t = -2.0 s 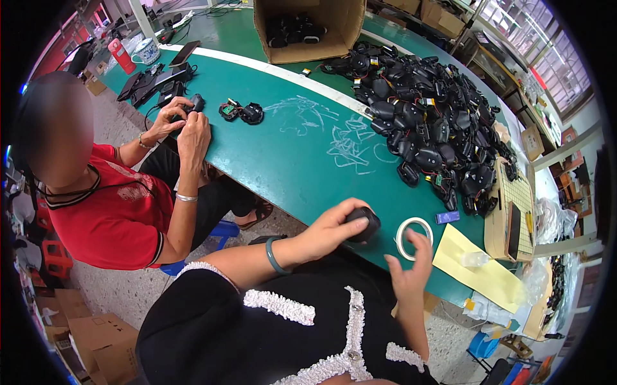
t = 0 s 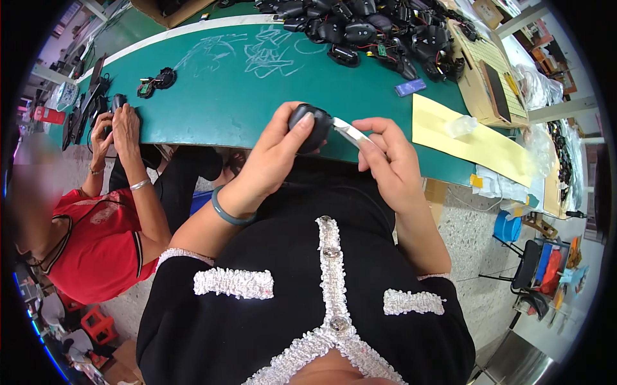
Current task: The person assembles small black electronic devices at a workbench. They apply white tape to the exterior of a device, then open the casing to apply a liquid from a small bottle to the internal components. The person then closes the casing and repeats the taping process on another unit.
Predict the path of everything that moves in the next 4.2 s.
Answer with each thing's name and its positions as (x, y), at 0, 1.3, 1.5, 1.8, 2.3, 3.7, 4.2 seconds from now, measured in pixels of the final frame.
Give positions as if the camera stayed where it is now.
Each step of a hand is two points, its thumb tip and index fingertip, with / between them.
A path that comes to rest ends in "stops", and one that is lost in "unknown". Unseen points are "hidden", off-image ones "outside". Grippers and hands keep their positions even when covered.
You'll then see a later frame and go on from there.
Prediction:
black earbud case with closed shell: (309, 128) (314, 148) (320, 157) (326, 157) (306, 124) (307, 126) (302, 146)
roll of white tape: (359, 139) (351, 143) (350, 145) (354, 150) (355, 152) (357, 151) (351, 148)
left hand: (306, 115)/(317, 112) (319, 155)/(326, 128) (322, 161)/(328, 109) (327, 145)/(326, 98) (314, 133)/(309, 103) (309, 131)/(307, 110) (303, 154)/(302, 125)
right hand: (360, 142)/(357, 126) (339, 160)/(337, 135) (339, 172)/(330, 125) (338, 174)/(329, 126) (345, 151)/(343, 132) (344, 150)/(344, 143) (339, 157)/(340, 149)

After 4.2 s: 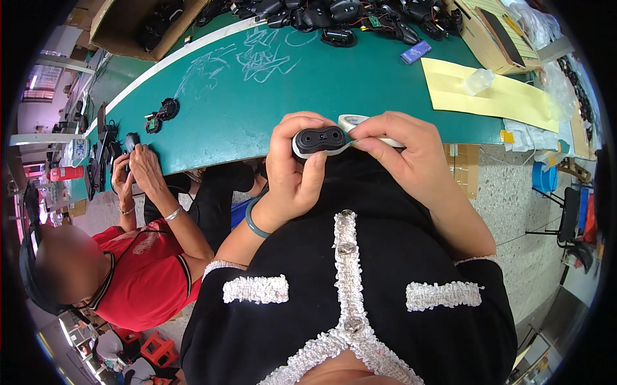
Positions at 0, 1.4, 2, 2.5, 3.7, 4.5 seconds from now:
black earbud case with closed shell: (319, 141) (328, 124) (335, 128) (336, 126) (333, 124) (285, 97)
roll of white tape: (370, 132) (377, 131) (393, 142) (381, 136) (366, 128) (402, 85)
left hand: (322, 149)/(314, 120) (323, 120)/(326, 95) (360, 150)/(343, 96) (343, 144)/(338, 98) (337, 132)/(336, 94) (272, 74)/(287, 69)
right hand: (360, 144)/(360, 135) (353, 140)/(350, 127) (374, 143)/(368, 134) (369, 137)/(367, 128) (359, 127)/(358, 126) (382, 102)/(382, 75)

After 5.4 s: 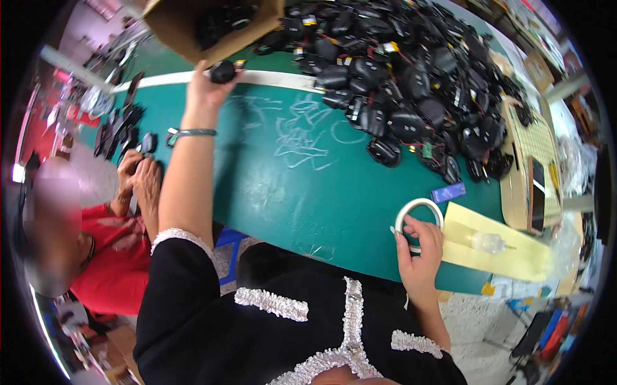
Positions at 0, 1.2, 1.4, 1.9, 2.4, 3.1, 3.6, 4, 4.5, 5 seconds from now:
open black earbud case with dangling battery: hidden hidden (403, 129) (358, 215) (349, 225) (361, 242) (332, 242) (338, 236) (327, 195) (257, 133)
open black earbud case with circuit board and wires: (173, 138) (173, 138) (173, 138) (173, 138) (173, 138) (173, 138) (173, 138) (173, 138) (183, 141) (198, 138)
left hand: (204, 61)/(222, 67) (386, 128)/(405, 106) (393, 127)/(403, 116) (319, 216)/(338, 211) unknown
right hand: (399, 235)/(406, 220) (393, 234)/(398, 226) (391, 231)/(396, 224) (393, 226)/(398, 219) (364, 222)/(363, 199) (356, 248)/(376, 218) (342, 240)/(338, 206) (360, 250)/(365, 225) (353, 209)/(363, 201) (278, 143)/(289, 133)

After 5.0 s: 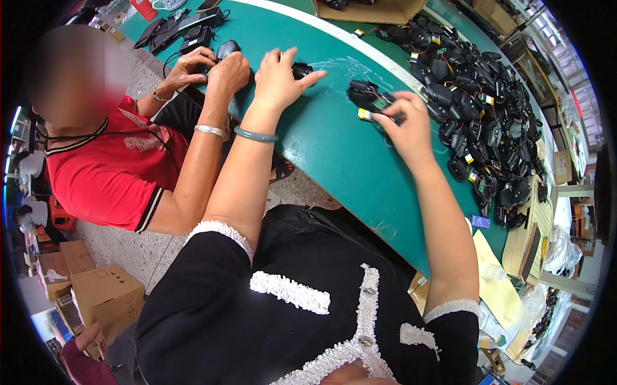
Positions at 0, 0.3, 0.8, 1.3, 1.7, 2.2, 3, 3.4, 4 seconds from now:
roll of white tape: (467, 229) (467, 229) (467, 229) (467, 229) (467, 229) (467, 229) (467, 229) (456, 233) (493, 295)
open black earbud case with dangling battery: (373, 100) (347, 66) (352, 71) stops
open black earbud case with circuit board and wires: (297, 71) (319, 103) (405, 180) (410, 181) (398, 168) (386, 188) (421, 206) (420, 213) (448, 252)
left hand: (317, 77)/(293, 52) (326, 118)/(311, 92) (395, 195)/(399, 161) (402, 185)/(409, 160) (389, 175)/(397, 150) (377, 201)/(388, 168) (412, 210)/(416, 185) (411, 216)/(417, 193) (428, 256)/(452, 227)
right hand: (375, 118)/(389, 116) (343, 85)/(355, 79) (401, 195)/(411, 169) (348, 316)/(341, 318) (336, 318)/(331, 320) (387, 300)/(383, 302) (426, 314)/(428, 306) (435, 243)/(443, 237) (482, 302)/(491, 297)

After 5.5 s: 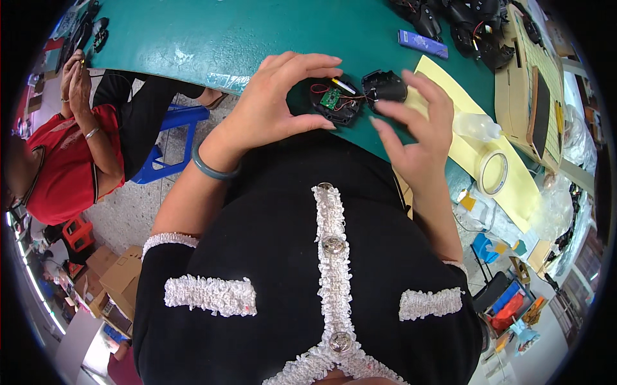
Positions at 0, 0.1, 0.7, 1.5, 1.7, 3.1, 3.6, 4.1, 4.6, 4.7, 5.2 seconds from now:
open black earbud case with circuit board and wires: (355, 96) (355, 96) (356, 101) (360, 96) (367, 96) (352, 95) (351, 96) (351, 96) (352, 97) (351, 95) (265, 36)
left hand: (324, 126)/(336, 63) (324, 126)/(336, 64) (327, 130)/(339, 106) (329, 122)/(341, 58) (329, 122)/(342, 59) (336, 114)/(349, 93) (341, 115)/(334, 79) (339, 118)/(333, 83) (337, 117)/(337, 77) (329, 109)/(321, 65) (258, 54)/(249, 20)
right hand: (378, 122)/(384, 98) (375, 125)/(378, 110) (362, 143)/(366, 114) (390, 115)/(400, 70) (393, 116)/(407, 74) (363, 90)/(365, 81) (365, 88)/(364, 81) (366, 88)/(364, 81) (361, 93)/(362, 79) (356, 101)/(359, 79) (272, 39)/(274, 15)

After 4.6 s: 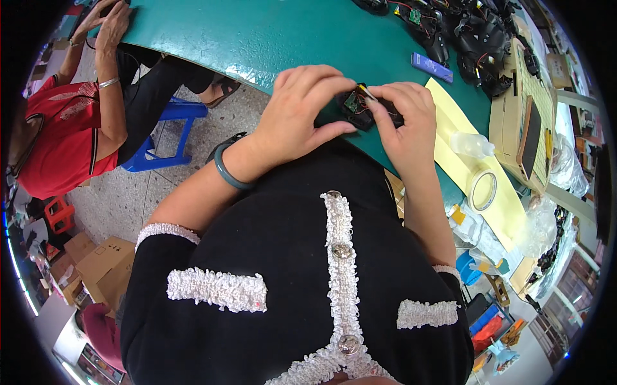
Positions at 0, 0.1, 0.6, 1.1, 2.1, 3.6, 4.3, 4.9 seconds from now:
open black earbud case with circuit board and wires: (363, 107) (363, 105) (292, 38) (233, 20) (239, 20) (302, 70) (364, 119) (362, 133)
left hand: (347, 124)/(353, 87) (340, 116)/(340, 73) (284, 53)/(279, 20) (223, 24)/(229, 10) (228, 24)/(235, 10) (294, 58)/(314, 42) (353, 102)/(363, 84) (342, 99)/(358, 109)
right hand: (372, 104)/(375, 92) (367, 111)/(372, 91) (298, 42)/(305, 20) (252, 11)/(222, 7) (259, 8)/(236, 8) (319, 98)/(315, 47) (369, 159)/(385, 104) (363, 155)/(379, 104)

